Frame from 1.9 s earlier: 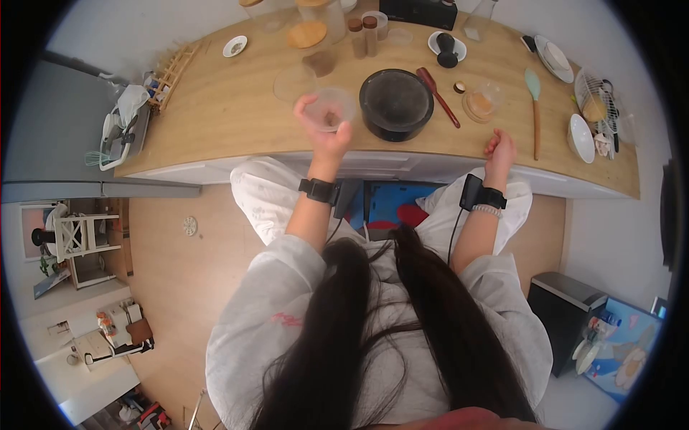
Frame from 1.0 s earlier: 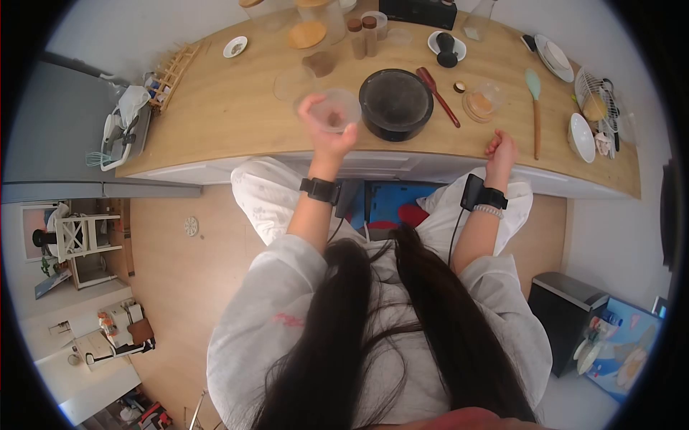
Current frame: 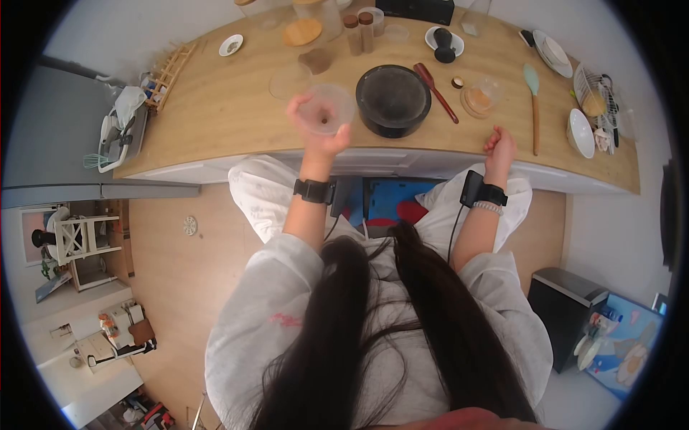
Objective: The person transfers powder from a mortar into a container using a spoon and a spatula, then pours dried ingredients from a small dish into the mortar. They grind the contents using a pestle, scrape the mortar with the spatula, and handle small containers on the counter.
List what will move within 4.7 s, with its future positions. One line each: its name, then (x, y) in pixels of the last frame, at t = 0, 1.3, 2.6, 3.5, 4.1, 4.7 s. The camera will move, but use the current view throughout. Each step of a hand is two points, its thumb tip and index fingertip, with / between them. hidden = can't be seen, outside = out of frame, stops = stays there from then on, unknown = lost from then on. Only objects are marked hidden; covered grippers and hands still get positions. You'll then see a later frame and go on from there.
clear plastic funnel: (325, 110) (312, 105) (310, 106) (311, 107) (304, 109) (304, 101)
left hand: (350, 117)/(307, 91) (334, 113)/(292, 98) (332, 113)/(291, 98) (335, 115)/(292, 101) (345, 114)/(297, 100) (331, 103)/(294, 92)
right hand: (500, 127)/(494, 127) (498, 126)/(494, 126) (497, 127)/(493, 126) (344, 123)/(354, 84) (289, 122)/(304, 85) (292, 111)/(309, 88)

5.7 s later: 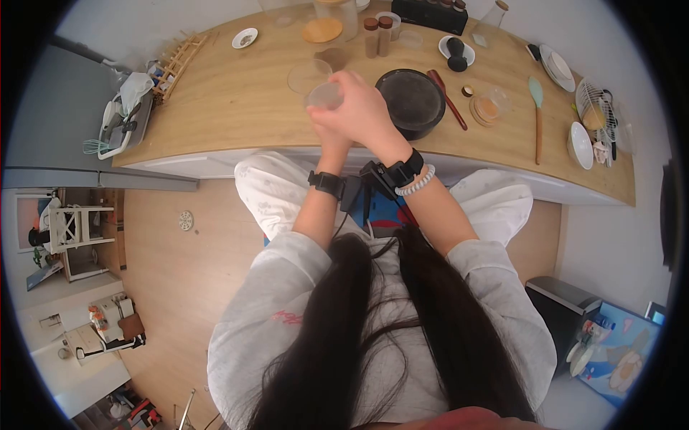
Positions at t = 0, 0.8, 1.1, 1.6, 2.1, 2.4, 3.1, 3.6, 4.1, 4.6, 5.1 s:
clear plastic funnel: (326, 97) (329, 97) (332, 97) (349, 92) (481, 42) (481, 46) hidden hidden hidden hidden hidden
left hand: (357, 105)/(338, 93) (359, 110)/(342, 98) (356, 110)/(341, 97) (353, 110)/(342, 105) stops
right hand: (317, 111)/(335, 82) (317, 113)/(337, 83) (319, 115)/(338, 82) (333, 109)/(353, 75) (464, 43)/(486, 40) (470, 48)/(489, 47) (447, 39)/(452, 33) (411, 82)/(384, 77) (422, 88)/(392, 75) (423, 85)/(411, 77) (405, 112)/(421, 69)

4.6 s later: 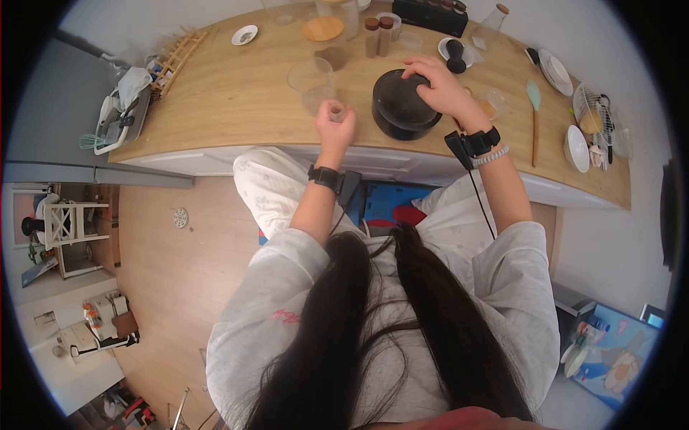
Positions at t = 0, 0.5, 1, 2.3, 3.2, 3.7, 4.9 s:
small glass spice jar: (336, 113) (335, 114) (335, 114) (337, 114) (340, 108) (345, 105) (351, 102)
black stone pestle: (455, 56) (455, 56) (455, 56) (455, 55) (460, 44) (421, 80) (406, 87)
left hand: (347, 107)/(342, 108) (347, 108)/(342, 108) (347, 107)/(343, 109) (347, 109)/(342, 110) (353, 103)/(344, 103) (357, 98)/(350, 100) (367, 104)/(350, 89)
right hand: (423, 86)/(411, 78) (404, 112)/(421, 70) (451, 99)/(459, 92) (445, 65)/(461, 57) (457, 43)/(465, 41) (416, 74)/(423, 65) (401, 88)/(413, 74)

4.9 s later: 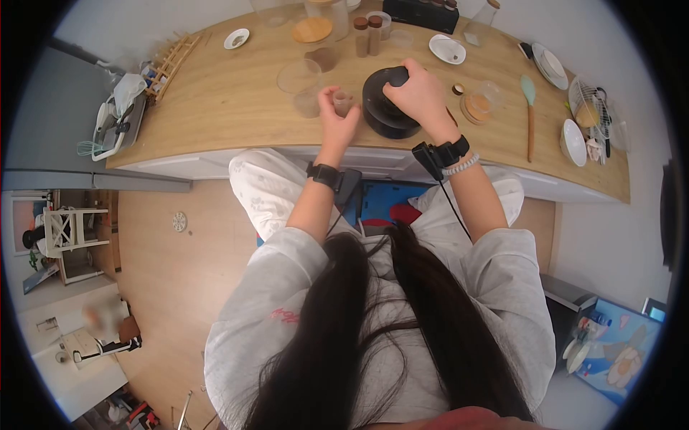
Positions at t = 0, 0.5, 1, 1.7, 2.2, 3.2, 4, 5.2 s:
small glass spice jar: (341, 102) (340, 93) (347, 75) (350, 66) (352, 53) hidden hidden hidden
black stone pestle: (395, 85) (397, 86) (401, 88) (404, 89) (406, 89) (409, 87) (418, 70) (409, 81)
left hand: (357, 104)/(339, 89) (353, 95)/(345, 84) (361, 75)/(355, 65) (364, 68)/(356, 55) (367, 60)/(361, 48) (384, 54)/(382, 62) (380, 49)/(370, 66) (381, 50)/(371, 67)

